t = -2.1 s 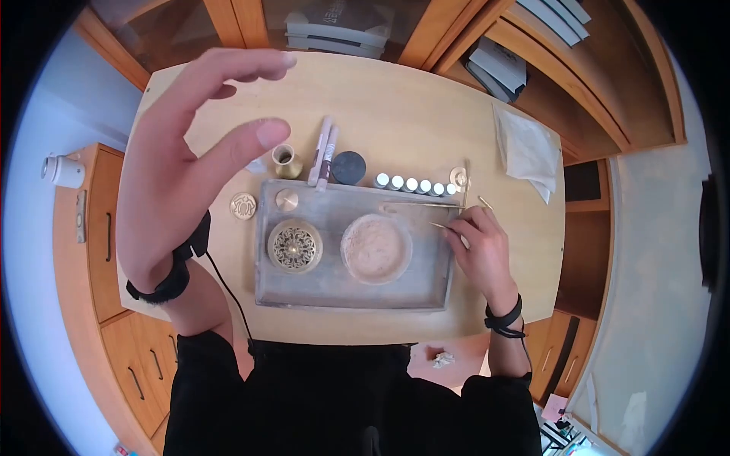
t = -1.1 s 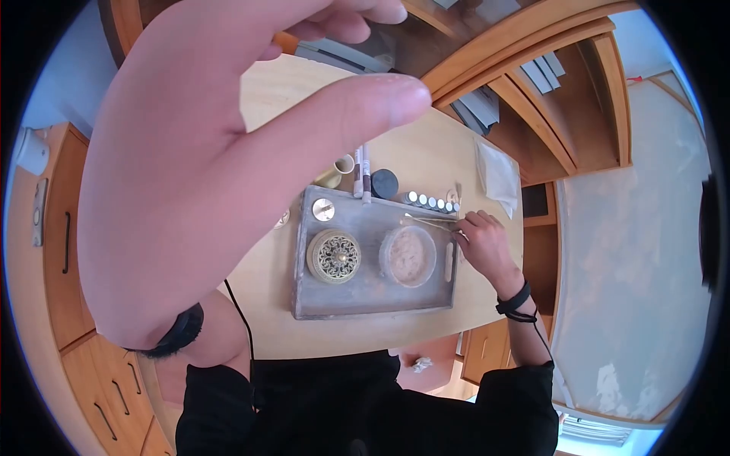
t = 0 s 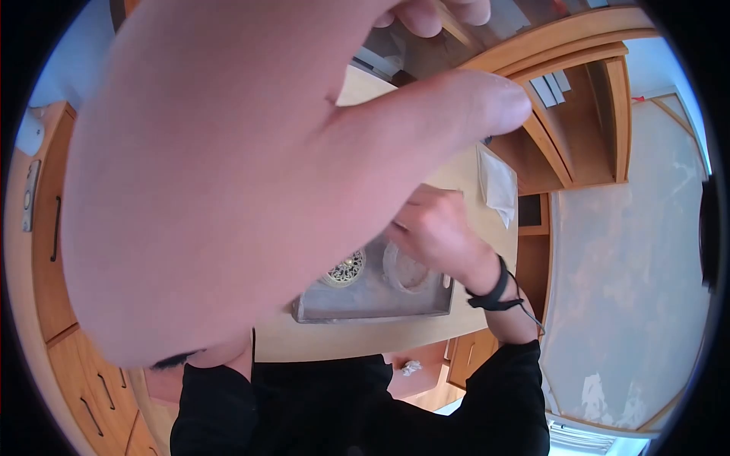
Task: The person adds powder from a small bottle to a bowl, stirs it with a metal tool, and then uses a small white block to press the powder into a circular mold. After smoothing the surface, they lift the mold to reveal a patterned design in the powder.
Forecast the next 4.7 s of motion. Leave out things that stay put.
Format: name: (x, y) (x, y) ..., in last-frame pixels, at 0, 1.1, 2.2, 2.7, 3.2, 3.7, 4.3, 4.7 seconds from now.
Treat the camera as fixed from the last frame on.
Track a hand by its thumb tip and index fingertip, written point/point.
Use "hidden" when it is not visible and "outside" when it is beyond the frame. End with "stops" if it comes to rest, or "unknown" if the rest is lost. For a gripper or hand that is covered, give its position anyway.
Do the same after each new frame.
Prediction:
round brass ash tamper: hidden (417, 247) (411, 246) (410, 251) (413, 260) (413, 249) (414, 258) (404, 261)
left hand: (519, 152)/(530, 91) (457, 174)/(464, 146) (440, 186)/(443, 153) (467, 202)/(466, 169) (432, 247)/(443, 215) (390, 275)/(413, 239) (387, 273)/(415, 235) (386, 268)/(416, 235)
right hand: (388, 222)/(388, 215) (439, 251)/(442, 243) (424, 248)/(431, 245) (427, 256)/(432, 250) (437, 266)/(439, 259) (438, 253)/(440, 249) (436, 267)/(440, 262) (427, 263)/(430, 258)

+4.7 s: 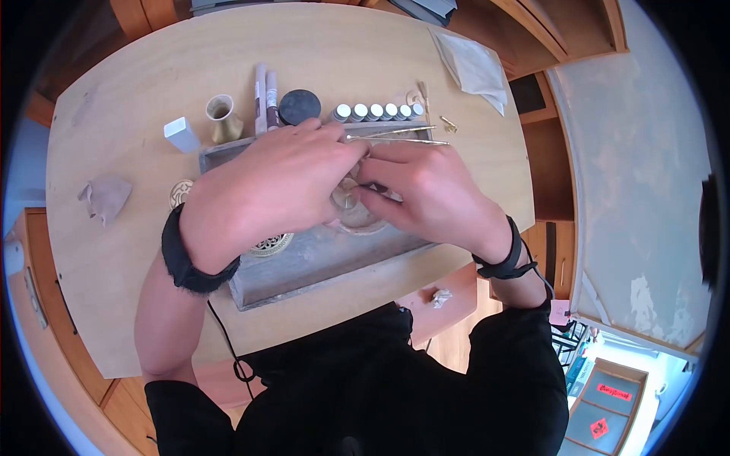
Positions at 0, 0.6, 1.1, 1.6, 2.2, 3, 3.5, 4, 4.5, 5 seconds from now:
round brass ash tamper: (347, 195) (353, 204) (369, 182) (366, 168) (363, 170) (378, 186) (377, 198) (370, 209) (350, 213) (347, 181)
left hand: (320, 214)/(350, 156) (317, 213)/(351, 150) (317, 210)/(351, 152) (316, 210)/(341, 161) (318, 211)/(342, 160) (317, 210)/(345, 155) (316, 212)/(344, 156) (317, 210)/(348, 152) (318, 212)/(349, 150) (317, 214)/(336, 163)
right hand: (369, 191)/(373, 182) (375, 205)/(382, 196) (387, 185)/(395, 176) (382, 169)/(389, 159) (376, 167)/(387, 158) (400, 187)/(406, 178) (399, 199)/(406, 192) (395, 212)/(399, 206) (374, 216)/(380, 207) (361, 178)/(365, 172)

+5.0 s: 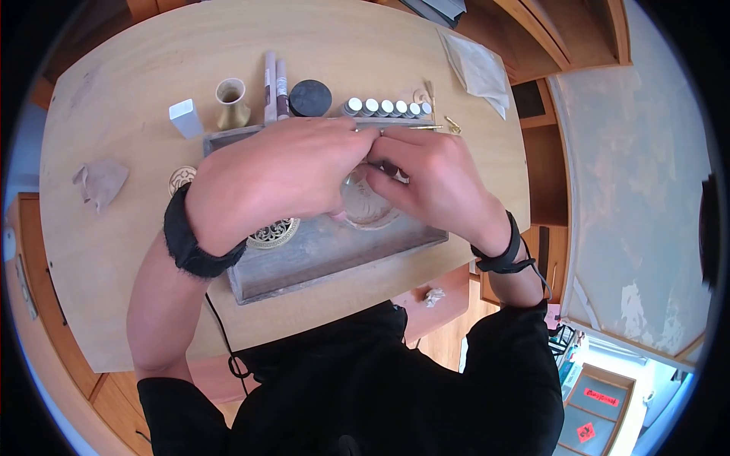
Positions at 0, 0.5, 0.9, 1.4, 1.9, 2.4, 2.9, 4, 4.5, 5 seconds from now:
round brass ash tamper: (357, 174) (373, 165) (369, 183) (387, 167) (396, 187) (303, 162) (229, 163) (233, 158) stops
round brass patterned incense mold: (184, 180) (184, 180) (184, 180) (184, 180) (184, 180) (184, 180) (184, 180) (184, 180) (183, 184) (199, 192)
left hand: (324, 207)/(346, 156) (325, 205)/(352, 149) (326, 205)/(358, 143) (329, 207)/(343, 155) (309, 130)/(324, 27) (235, 29)/outside (197, 20)/outside (177, 216)/(178, 163) (180, 211)/(183, 167) (207, 221)/(200, 173)
right hand: (372, 173)/(376, 166) (388, 165)/(401, 159) (387, 185)/(399, 178) (405, 168)/(420, 166) (415, 186)/(426, 185) (326, 153)/(335, 144) (229, 157)/(242, 148) (463, 96)/(457, 107) (471, 110)/(466, 117) (471, 112)/(469, 118)

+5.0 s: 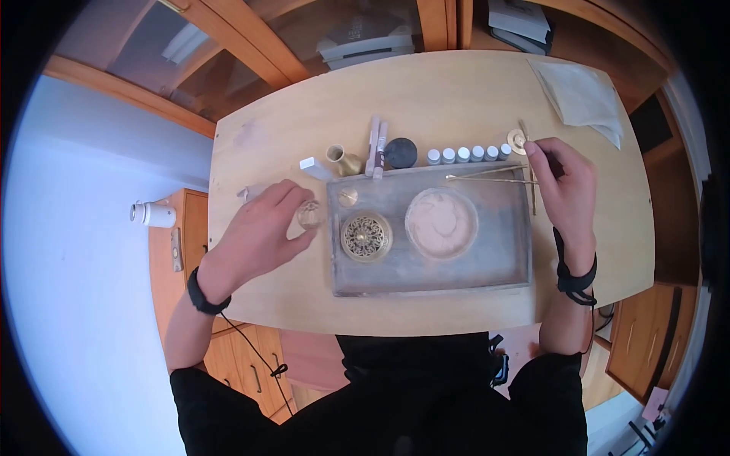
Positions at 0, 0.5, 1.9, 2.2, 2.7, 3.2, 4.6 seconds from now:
round brass ash tamper: (348, 196) (348, 196) (347, 196) (344, 197) (435, 226) hidden (439, 228)
round brass patterned incense mold: (309, 214) (441, 222) (438, 228) stops
left hand: (311, 232)/(309, 204) (429, 238)/(439, 209) (334, 202)/(334, 192) (333, 193)/(331, 190) (415, 219)/(418, 215) (419, 224)/(429, 219) (397, 180)/(417, 162)
right hand: (528, 146)/(532, 153) (527, 150)/(530, 156) (526, 151)/(530, 155) (527, 151)/(530, 155) (512, 158)/(517, 158) (470, 222)/(476, 209) (445, 227)/(448, 220)

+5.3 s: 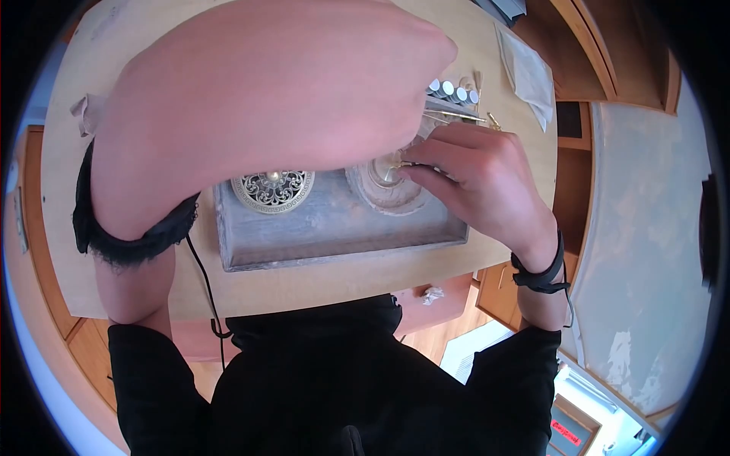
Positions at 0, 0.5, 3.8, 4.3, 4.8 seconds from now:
round brass ash tamper: (387, 169) (388, 167) (251, 106) stops
round brass patterned incense mold: (384, 174) (384, 174) (391, 165) (392, 161) (425, 162)

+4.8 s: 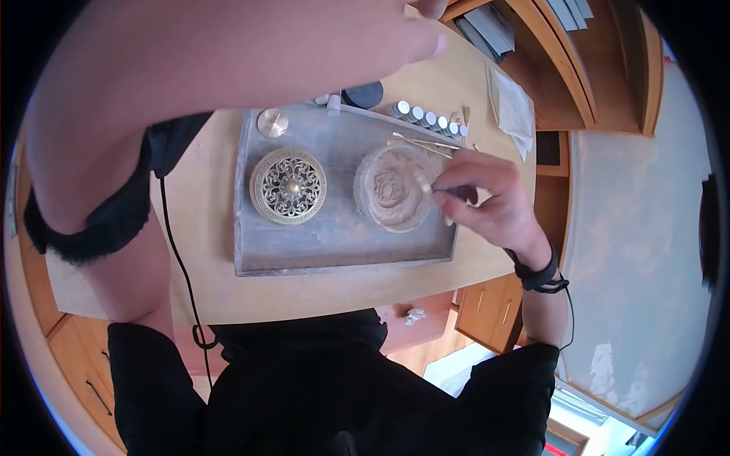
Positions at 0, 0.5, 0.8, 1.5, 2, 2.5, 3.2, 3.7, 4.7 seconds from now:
round brass patterned incense mold: (423, 185) (432, 192) (441, 163) (428, 173) (412, 177) (418, 160) (409, 171) (431, 185) (202, 115)
left hand: (451, 37)/(411, 15) (403, 127)/(419, 98) (407, 188)/(450, 137) (406, 190)/(441, 151) (390, 190)/(427, 162) (398, 181)/(429, 142) (389, 190)/(421, 153) (417, 208)/(434, 164) (199, 144)/(210, 88)
right hand: (438, 199)/(437, 192) (445, 198)/(436, 193) (455, 168)/(442, 166) (453, 171)/(436, 174) (461, 183)/(456, 179) (464, 186)/(456, 179) (467, 174)/(459, 169) (466, 178)/(460, 171) (468, 174)/(468, 168)

